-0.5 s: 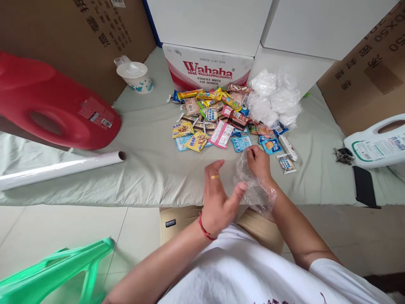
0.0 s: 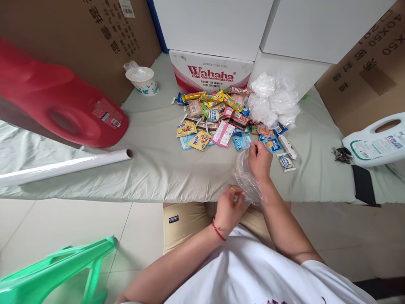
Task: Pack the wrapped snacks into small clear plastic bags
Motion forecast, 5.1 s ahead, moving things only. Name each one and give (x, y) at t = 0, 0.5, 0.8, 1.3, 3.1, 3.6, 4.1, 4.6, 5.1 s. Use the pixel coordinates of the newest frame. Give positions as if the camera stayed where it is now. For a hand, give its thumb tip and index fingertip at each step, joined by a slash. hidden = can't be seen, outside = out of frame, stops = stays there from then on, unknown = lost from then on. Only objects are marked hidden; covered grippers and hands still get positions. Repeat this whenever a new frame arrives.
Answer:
clear plastic film sheet: (247, 179) (255, 173) (258, 174) (233, 193) (233, 171) (228, 179) (235, 179) (228, 182) (228, 182)
pink and white snack packet: (223, 133) (223, 133) (223, 133) (223, 133) (223, 133) (223, 133) (223, 133) (222, 134) (236, 148)
left hand: (245, 191)/(243, 197) (263, 213)/(254, 206) (253, 199)/(246, 201) (195, 171)/(194, 173) (218, 170)/(225, 168) (210, 167)/(214, 160) (213, 170)/(214, 158) (210, 171)/(209, 157) (209, 170)/(209, 157)
right hand: (252, 144)/(249, 147) (268, 142)/(261, 142) (274, 143)/(271, 145) (266, 168)/(261, 170) (204, 205)/(197, 206) (247, 178)/(259, 166) (264, 166)/(264, 158) (234, 142)/(221, 137) (234, 162)/(231, 139)

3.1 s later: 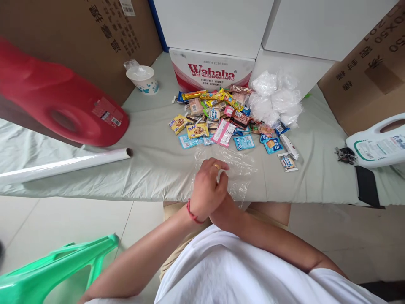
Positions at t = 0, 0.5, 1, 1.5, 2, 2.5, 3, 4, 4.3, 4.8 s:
clear plastic film sheet: (233, 171) (228, 178) (235, 179) (229, 183) stops
pink and white snack packet: (224, 133) (224, 133) (224, 133) (222, 133) (237, 148) (227, 178) stops
left hand: (218, 170)/(225, 168) (210, 166)/(215, 159) (214, 170)/(215, 158) (210, 170)/(209, 156) stops
right hand: (204, 205)/(197, 205) (248, 178)/(260, 166) (265, 166)/(265, 158) (235, 141)/(221, 136) (234, 161)/(232, 138) (214, 114)/(215, 100) (214, 130)/(210, 117) (276, 118)/(274, 110) (263, 98)/(262, 93) (231, 107)/(234, 102)

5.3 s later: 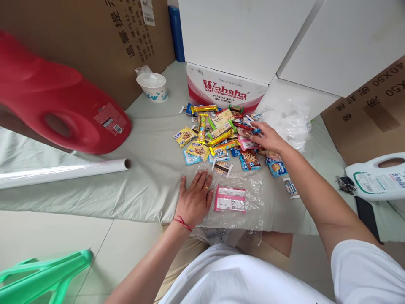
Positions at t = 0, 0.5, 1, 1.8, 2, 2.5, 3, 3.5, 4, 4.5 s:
clear plastic film sheet: (233, 207) (233, 207) (233, 207) (233, 207) (233, 207) (233, 207) (229, 204) (223, 193) (227, 190) (227, 193)
green-edged cracker packet: (222, 119) (222, 119) (223, 121) (244, 172) (232, 199) (226, 200) (231, 200) (231, 200) (237, 199) (232, 195)
left hand: (212, 190)/(213, 176) (212, 190)/(213, 175) (212, 190)/(214, 176) (210, 190)/(213, 176) (211, 190)/(214, 176) (210, 190)/(214, 176) (210, 187)/(212, 175) (176, 182)/(184, 177) (234, 208)/(242, 199) (227, 211)/(238, 198)
right hand: (250, 136)/(249, 123) (237, 132)/(235, 130) (227, 134)/(225, 136) (241, 174)/(237, 159) (227, 198)/(221, 190) (221, 213)/(218, 189) (245, 237)/(232, 234) (247, 192)/(245, 196) (258, 180)/(256, 180) (235, 178)/(232, 180)

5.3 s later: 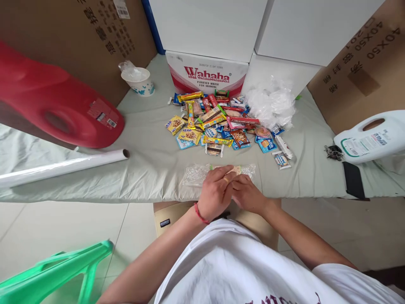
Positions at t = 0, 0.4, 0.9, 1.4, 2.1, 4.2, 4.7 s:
clear plastic film sheet: (216, 176) (219, 178) (207, 179) (210, 178) (222, 173) hidden hidden
green-edged cracker packet: (229, 172) (231, 175) (224, 174) (220, 176) (223, 172) hidden hidden
left hand: (227, 182)/(237, 178) (225, 187)/(236, 177) (223, 186)/(233, 179) (194, 173)/(192, 174) (233, 188)/(235, 174) (255, 166)/(260, 164) (254, 164)/(257, 167)
right hand: (232, 195)/(226, 195) (243, 173)/(246, 171) (231, 172)/(229, 175) (229, 180)/(221, 174) (250, 181)/(236, 169) (301, 86)/(304, 87) (284, 118)/(284, 120)

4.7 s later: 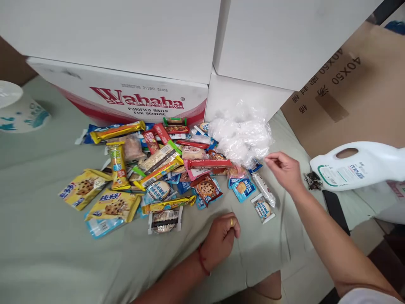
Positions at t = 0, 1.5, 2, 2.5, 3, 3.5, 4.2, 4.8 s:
crumpled clear plastic film: hidden (244, 224) (223, 221) (227, 218) (211, 215) (216, 226) (210, 223) (229, 232)
left hand: (232, 231)/(236, 241) (241, 221)/(236, 219) (205, 217)/(200, 216) (208, 226)/(207, 209) (198, 218)/(201, 214) (218, 227)/(211, 218) (187, 211)/(185, 210) (185, 203)/(182, 208)
right hand: (265, 160)/(264, 160) (250, 218)/(248, 206) (242, 224)/(242, 223) (247, 218)/(247, 212) (218, 228)/(215, 227) (222, 224)/(226, 216) (226, 221)/(230, 213) (268, 241)/(270, 239)

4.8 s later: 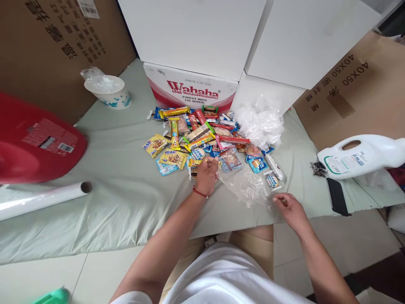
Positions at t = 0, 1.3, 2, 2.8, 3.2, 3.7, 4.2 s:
crumpled clear plastic film: (246, 184) (251, 194) (215, 202) (216, 202) (210, 198) (208, 200) (210, 206)
left hand: (220, 156)/(215, 163) (210, 180)/(213, 179) (181, 194)/(177, 200) (197, 214)/(208, 210) (180, 226)/(189, 212) (180, 201)/(187, 189) (168, 219)/(186, 202)
right hand: (274, 197)/(275, 199) (223, 183)/(220, 182) (249, 187)/(246, 191) (231, 168)/(231, 170) (241, 161)/(240, 159) (224, 217)/(218, 219) (249, 223)/(244, 226)

